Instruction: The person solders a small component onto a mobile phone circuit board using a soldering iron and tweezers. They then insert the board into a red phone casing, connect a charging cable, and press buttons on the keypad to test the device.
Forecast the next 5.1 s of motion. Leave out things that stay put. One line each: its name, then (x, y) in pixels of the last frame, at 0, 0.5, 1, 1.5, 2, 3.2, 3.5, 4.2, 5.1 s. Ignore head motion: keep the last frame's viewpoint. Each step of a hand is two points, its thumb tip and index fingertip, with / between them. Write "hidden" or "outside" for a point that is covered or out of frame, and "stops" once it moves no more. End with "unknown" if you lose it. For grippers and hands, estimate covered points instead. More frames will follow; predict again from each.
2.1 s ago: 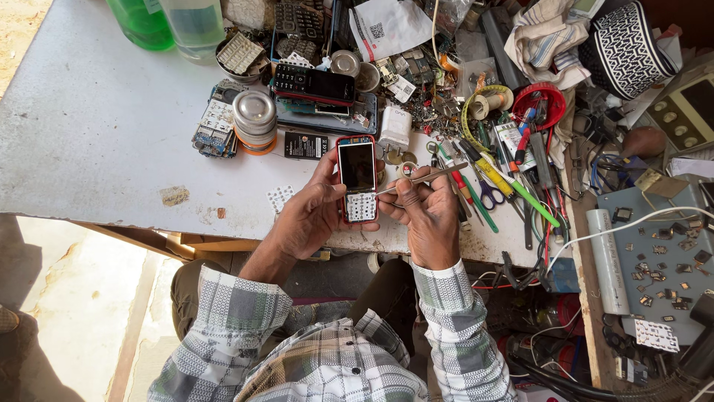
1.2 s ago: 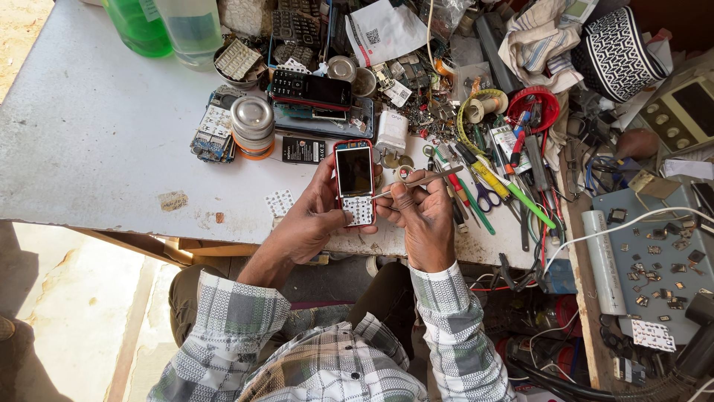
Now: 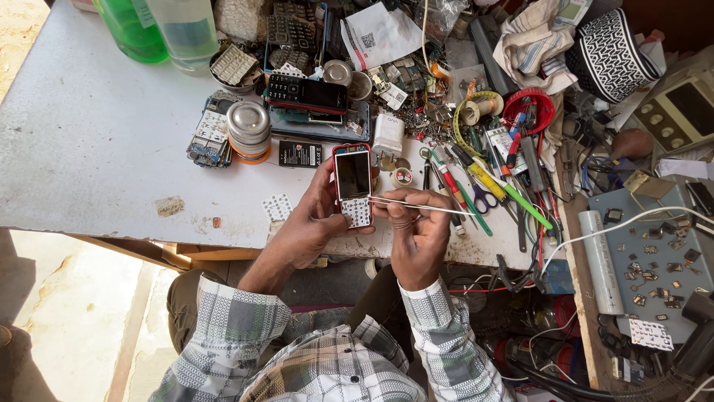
red keypad phone: (353, 186) (348, 188) (344, 189) (344, 193) stops
metal tweezers: (419, 207) (412, 208) (400, 210) (399, 218) (396, 232) (397, 230) (400, 229) (405, 226) (408, 222)
left hand: (352, 221)/(349, 154) (345, 223)/(344, 156) (348, 217)/(341, 158) (347, 210)/(339, 157) (343, 212)/(337, 158) stops
right hand: (396, 203)/(411, 194) (385, 207)/(399, 198) (372, 207)/(384, 198) (369, 213)/(382, 204) (369, 225)/(386, 219) (379, 224)/(396, 221) (380, 220)/(396, 218) (384, 218)/(399, 218) (382, 214)/(398, 214)

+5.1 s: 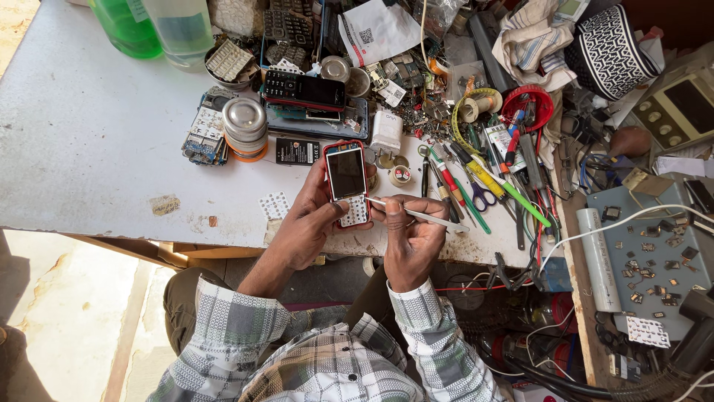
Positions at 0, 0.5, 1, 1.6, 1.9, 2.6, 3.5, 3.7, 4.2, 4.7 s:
red keypad phone: (347, 184) (346, 186) (340, 190) (343, 247) (342, 268) (184, 223) (291, 179) (330, 185) (339, 189) (322, 178)
metal tweezers: (418, 214) (437, 224) (420, 232) (402, 240) stops
black phone battery: (297, 152) (297, 152) (297, 152) (297, 152) (297, 152) (294, 169) (410, 165) (387, 183) (346, 193) (331, 180)
left hand: (347, 202)/(343, 149) (363, 208)/(352, 156) (361, 219)/(342, 163) (346, 269)/(335, 189) (347, 299)/(314, 218) (153, 235)/(183, 209) (258, 183)/(301, 165) (300, 185)/(327, 181) (313, 191)/(340, 178) (295, 180)/(322, 173)
right hand: (392, 206)/(408, 205) (413, 217)/(421, 212) (456, 226)/(452, 208) (398, 248)/(414, 199) (357, 251)/(366, 204) (284, 211)/(267, 179) (411, 185)/(390, 164) (386, 205)/(388, 172) (331, 217)/(338, 180) (319, 219)/(321, 177)

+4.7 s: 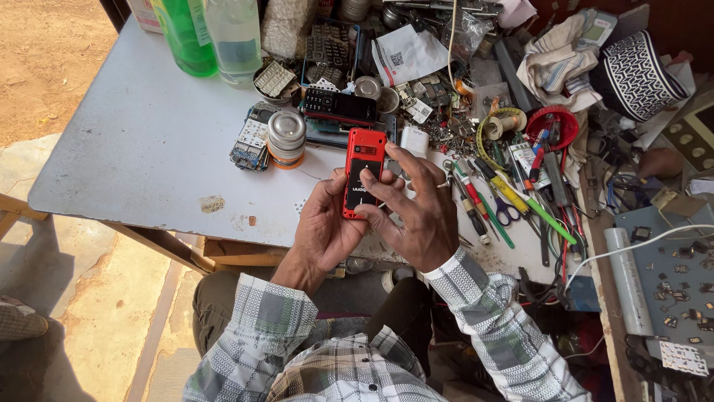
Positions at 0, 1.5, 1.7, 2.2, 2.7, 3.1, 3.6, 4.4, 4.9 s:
red keypad phone: (364, 174) (372, 214) (377, 224) (385, 240) (392, 254) (377, 281) (397, 291) (504, 379) (470, 300)
white charging cable: hidden hidden hidden hidden hidden outside outside (633, 380) (614, 362)
left hand: (339, 176)/(364, 169) (377, 225)/(373, 211) unknown
right hand: (361, 210)/(366, 170) (418, 367)/(423, 359) (458, 394)/(461, 393) (519, 396)/(524, 385) outside outside outside (538, 362)/(512, 337) (521, 297)/(510, 283)

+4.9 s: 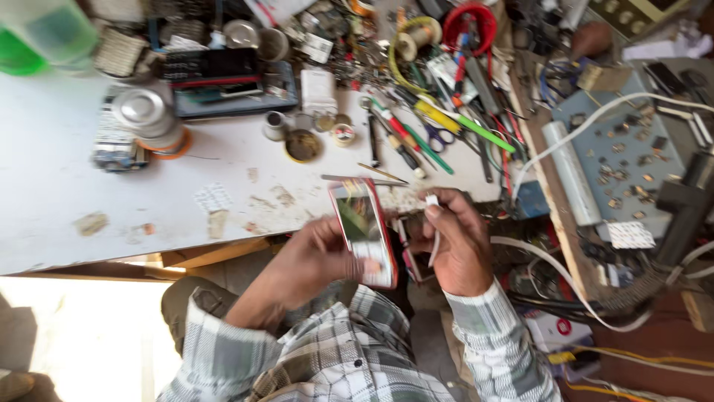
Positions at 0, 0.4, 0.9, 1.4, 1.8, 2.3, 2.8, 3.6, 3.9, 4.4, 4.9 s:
red keypad phone: (364, 233) (329, 168) (330, 184) (326, 184) (329, 182) (330, 175) (344, 164) (345, 135) stops
white charging cable: (541, 252) (545, 248) (556, 274) (559, 278) (557, 269) (544, 259) (515, 260) (502, 217) stops
left hand: (373, 267)/(388, 227) (337, 181)/(345, 175) (336, 193)/(340, 190) (346, 204)/(340, 181) (350, 204)/(342, 180) (359, 197)/(345, 173) (360, 192)/(353, 160) (358, 160)/(343, 118) stops
right hand: (434, 210)/(422, 198) (374, 228)/(378, 197) (364, 238)/(371, 221) (371, 239)/(376, 221) (375, 237)/(380, 215) (372, 234)/(405, 188) (380, 196)/(379, 178) (380, 167)/(377, 158) stops

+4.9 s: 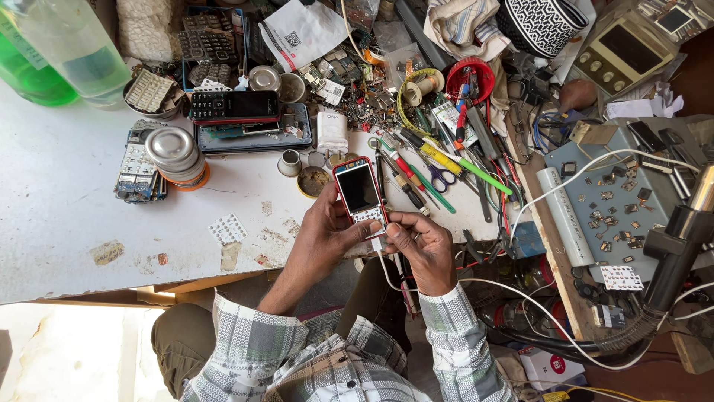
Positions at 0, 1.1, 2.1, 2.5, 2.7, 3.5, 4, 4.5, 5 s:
red keypad phone: (360, 198) (359, 198) (363, 197) (363, 199) (363, 199) (363, 199) (366, 199) (372, 224) (362, 242)
white charging cable: (518, 291) (517, 290) (522, 290) (522, 290) (522, 290) (523, 294) (524, 293) (531, 325) (534, 348)
left hand: (375, 226)/(364, 184) (375, 226)/(363, 183) (376, 224)/(365, 185) (375, 224)/(365, 186) (376, 223)/(365, 186) (379, 226)/(367, 184) (380, 227)/(367, 183) (387, 251)/(375, 206) (378, 272)/(368, 227)
right hand: (394, 228)/(389, 218) (393, 229)/(389, 217) (397, 228)/(391, 217) (396, 229)/(391, 218) (397, 229)/(391, 218) (437, 227)/(422, 236) (440, 250)/(422, 253) (434, 230)/(430, 248) (409, 267)/(417, 250)

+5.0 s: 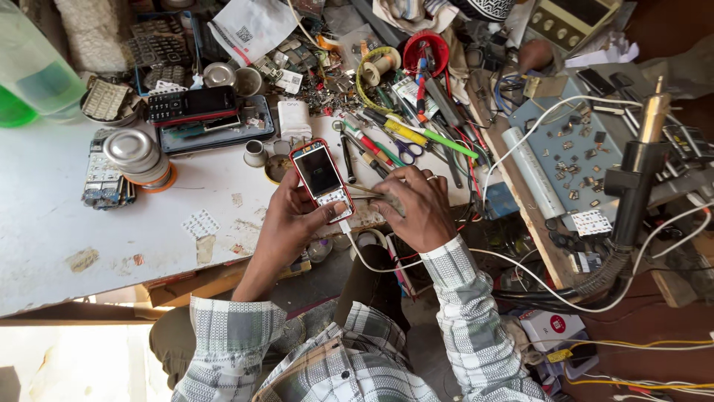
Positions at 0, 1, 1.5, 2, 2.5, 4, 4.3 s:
red keypad phone: (322, 182) (308, 161) (304, 153) (314, 139) (312, 137) (319, 133) (323, 135)
metal tweezers: (366, 198) (355, 152) (350, 131) (343, 112) (343, 112) (425, 120) (386, 134)
white charging cable: (491, 254) (483, 230) (473, 221) (456, 198) (451, 197) (472, 198) (468, 200)
left hand: (341, 207)/(328, 168) (326, 184)/(311, 145) (323, 177)/(306, 136) (334, 162)/(320, 121) (332, 160)/(318, 123) (336, 159)/(314, 109) (338, 162)/(315, 108)
right hand: (376, 208)/(382, 191) (361, 134)/(372, 119) (354, 151)/(371, 132) (476, 282)/(510, 257) (500, 219)/(529, 197) (412, 128)/(406, 115) (375, 145)/(380, 135)

